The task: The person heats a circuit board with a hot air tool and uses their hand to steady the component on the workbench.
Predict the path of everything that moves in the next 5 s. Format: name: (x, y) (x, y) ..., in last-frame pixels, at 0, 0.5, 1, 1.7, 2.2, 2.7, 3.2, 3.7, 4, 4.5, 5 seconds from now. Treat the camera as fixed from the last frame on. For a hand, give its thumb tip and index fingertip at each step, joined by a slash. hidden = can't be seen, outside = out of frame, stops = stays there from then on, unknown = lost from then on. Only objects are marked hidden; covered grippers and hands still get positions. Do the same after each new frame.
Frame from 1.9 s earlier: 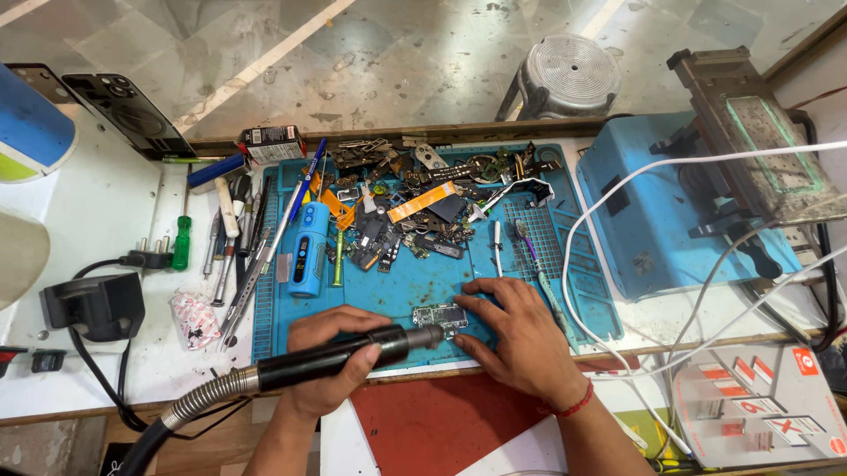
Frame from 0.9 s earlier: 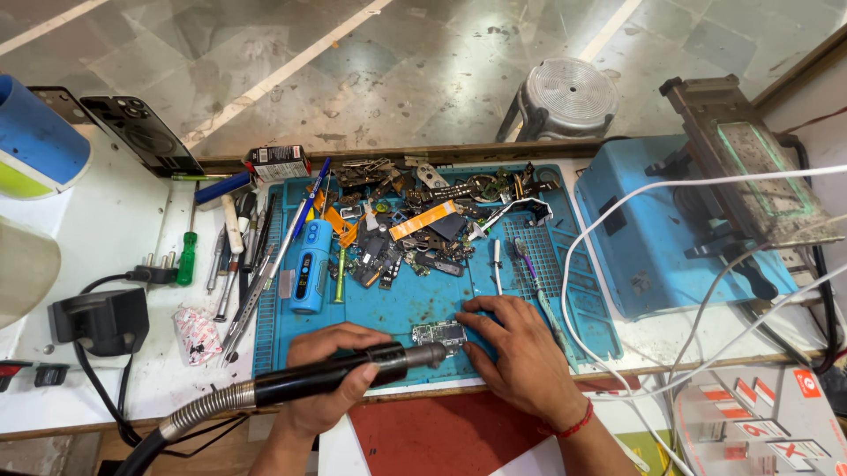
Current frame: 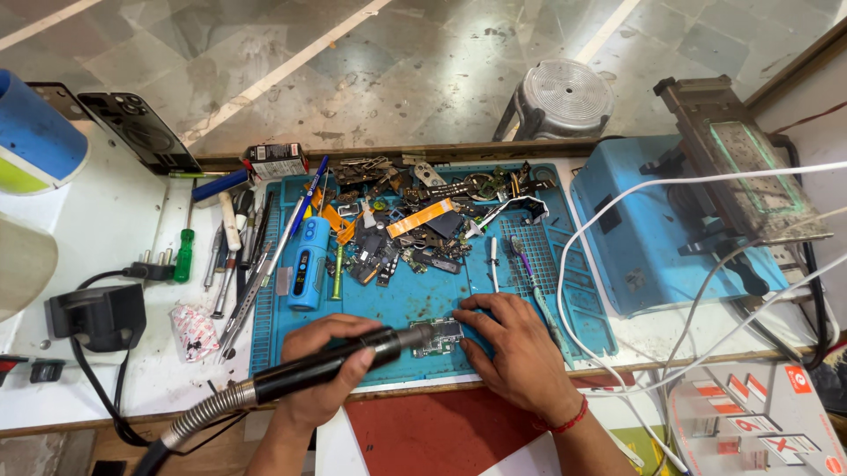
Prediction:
black hot air gun with metal nozzle: (327, 364) (325, 368) (319, 368) (284, 372) (295, 374) (315, 380) (318, 372) (308, 373) (301, 369) (307, 368) (308, 364)
white charging cable: (495, 278) (495, 278) (495, 278) (489, 288) (529, 330) stops
left hand: (372, 353)/(370, 334) (369, 361)/(372, 341) (361, 352)/(364, 339) (317, 352)/(328, 338) (338, 352)/(339, 337) (360, 369)/(361, 355) (362, 360)/(362, 346) (353, 358)/(356, 343) (341, 349)/(347, 336) (350, 348)/(349, 335) (352, 343)/(350, 331)
right hand: (464, 343)/(459, 313) (466, 344)/(458, 314) (450, 358)/(450, 311) (452, 356)/(449, 315) (458, 360)/(475, 293) (444, 362)/(443, 314) (442, 362)/(443, 316) (442, 360)/(449, 314) stops

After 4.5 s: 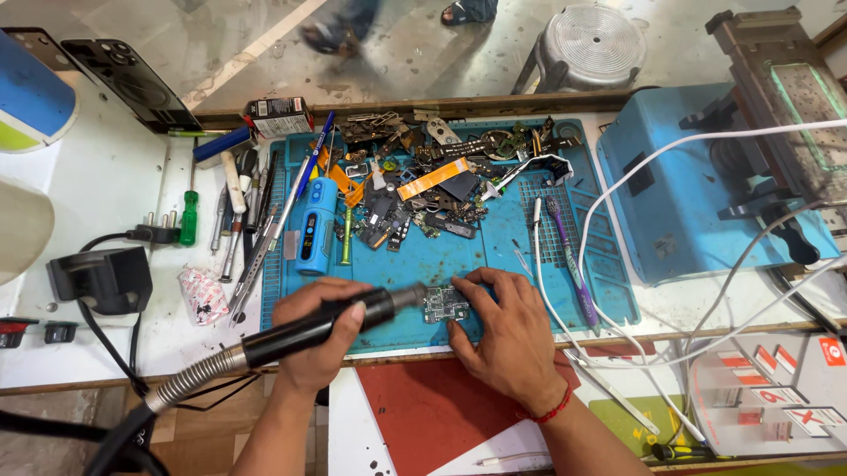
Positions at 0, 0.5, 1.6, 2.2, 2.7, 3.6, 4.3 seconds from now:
left hand: (361, 308)/(359, 296) (363, 304)/(361, 292) (361, 327)/(367, 309) (351, 302)/(352, 286) (369, 308)/(368, 295) (362, 315)/(365, 300) (355, 302)/(361, 289)

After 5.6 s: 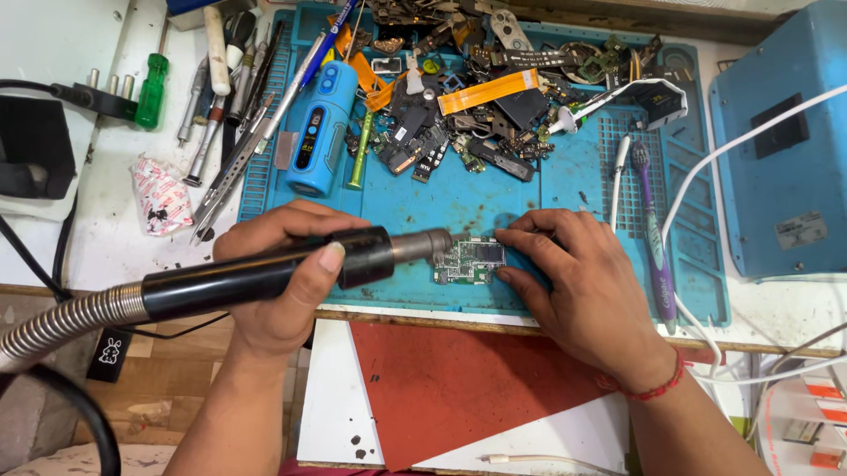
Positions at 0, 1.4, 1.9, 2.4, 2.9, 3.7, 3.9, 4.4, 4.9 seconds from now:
black hot air gun with metal nozzle: (269, 274) (292, 294) (291, 284) (277, 281) (278, 281) (286, 288) (271, 281) (285, 280) (282, 284)
left hand: (349, 258)/(357, 239) (359, 281)/(362, 258) (355, 276)/(362, 253) (342, 268)/(350, 248) (346, 270)/(352, 249) (354, 280)/(359, 257) (346, 266)/(355, 246) (355, 270)/(358, 248) (358, 277)/(362, 256)
right hand: (503, 275)/(501, 236) (503, 279)/(500, 239) (504, 281)/(505, 245) (503, 284)/(505, 247) (504, 284)/(505, 247) (503, 282)/(504, 245) (504, 283)/(504, 246) (504, 283)/(502, 246) (494, 301)/(497, 242)

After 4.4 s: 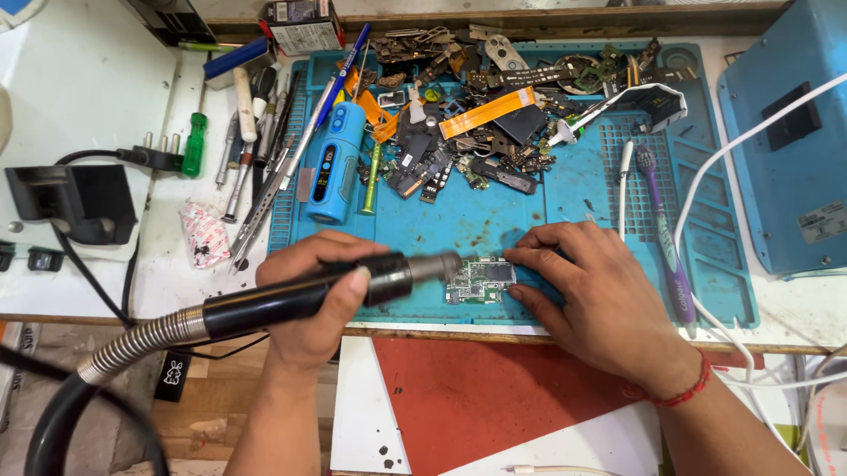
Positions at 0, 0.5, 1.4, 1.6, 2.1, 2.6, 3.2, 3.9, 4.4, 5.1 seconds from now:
black hot air gun with metal nozzle: (307, 296) (305, 300) (301, 307) (304, 312) (316, 300) (307, 298) (307, 303) (312, 301) (317, 307) (326, 307)
left hand: (369, 284)/(373, 265) (372, 291)/(377, 272) (362, 292)/(368, 270) (365, 297)/(371, 275) (378, 289)/(381, 267) (374, 289)/(375, 267) (374, 291)/(378, 268) (384, 295)/(382, 266) (392, 307)/(391, 271) (401, 309)/(397, 274)
right hand: (516, 292)/(512, 256) (507, 309)/(505, 252) (515, 300)/(508, 256) (515, 298)/(510, 257) stops

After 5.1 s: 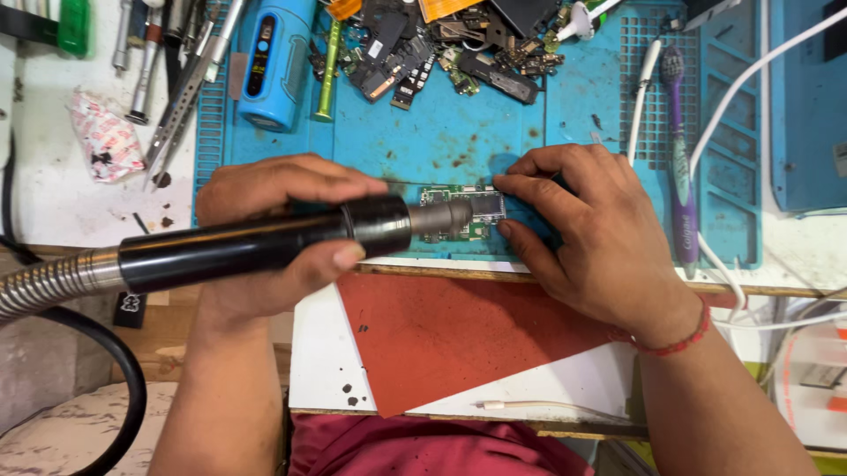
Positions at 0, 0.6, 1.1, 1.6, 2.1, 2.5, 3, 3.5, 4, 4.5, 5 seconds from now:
black hot air gun with metal nozzle: (267, 245) (265, 238) (263, 252) (253, 241) (253, 230) (255, 222) (275, 242) (270, 250) (261, 229) (262, 242) (247, 244)
small green circuit board: (463, 212) (466, 205) (463, 207) (470, 204) (468, 207) (464, 209) (464, 209) (467, 209) (473, 203) stops
left hand: (365, 249)/(362, 203) (352, 241)/(357, 196) (346, 245)/(347, 200) (346, 238)/(347, 205) (345, 226)/(347, 198) (348, 228)/(348, 184) (369, 244)/(364, 194) (362, 251)/(361, 207) (359, 232)/(355, 194) (352, 230)/(353, 204) (335, 226)/(338, 198)
right hand: (509, 229)/(503, 184) (514, 227)/(507, 180) (511, 229)/(504, 182) (509, 222)/(508, 176) (506, 222)/(504, 177) (504, 224)/(500, 179) (504, 227)/(498, 182) (507, 224)/(505, 182) (495, 238)/(502, 173) (493, 239)/(497, 174) (499, 234)/(503, 174)

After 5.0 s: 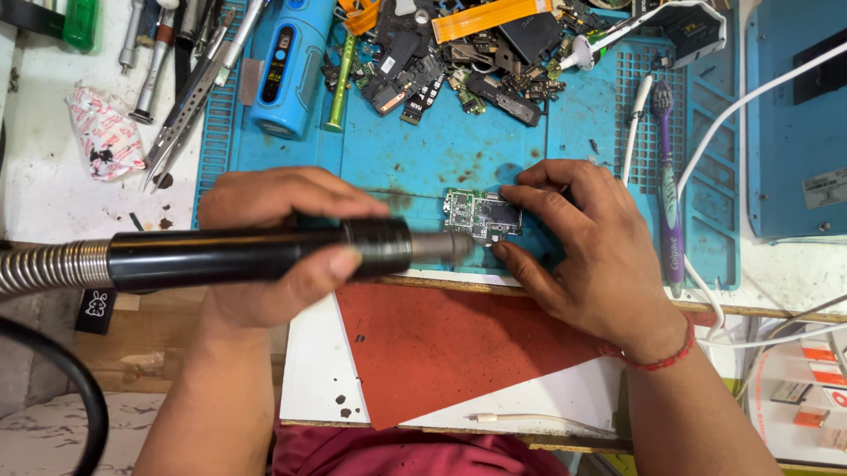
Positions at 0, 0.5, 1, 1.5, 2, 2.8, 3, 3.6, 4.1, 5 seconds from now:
black hot air gun with metal nozzle: (262, 255) (260, 237) (273, 243) (258, 255) (185, 257) (302, 162) (320, 158) (331, 61) (322, 115) (291, 214)
small green circuit board: (482, 216) (482, 217) (482, 217) (482, 213) (483, 222) (492, 212) (497, 207) (502, 213) (504, 207) (507, 216)
left hand: (353, 240)/(352, 211) (357, 232)/(354, 207) (370, 240)/(364, 202) (348, 241)/(350, 209) (269, 227)/(316, 181) (396, 138)/(427, 143) (407, 155)/(434, 162) (435, 107)/(454, 114) (433, 156)/(448, 143) (372, 205)/(396, 181)
right hand: (502, 250)/(508, 192) (504, 249)/(509, 192) (503, 250)/(507, 193) (502, 248)/(508, 190) (505, 249)/(510, 194) (518, 245)/(533, 188) (516, 246)/(534, 192) (518, 252)/(538, 191) (520, 243)/(544, 184) (529, 250)/(545, 194)

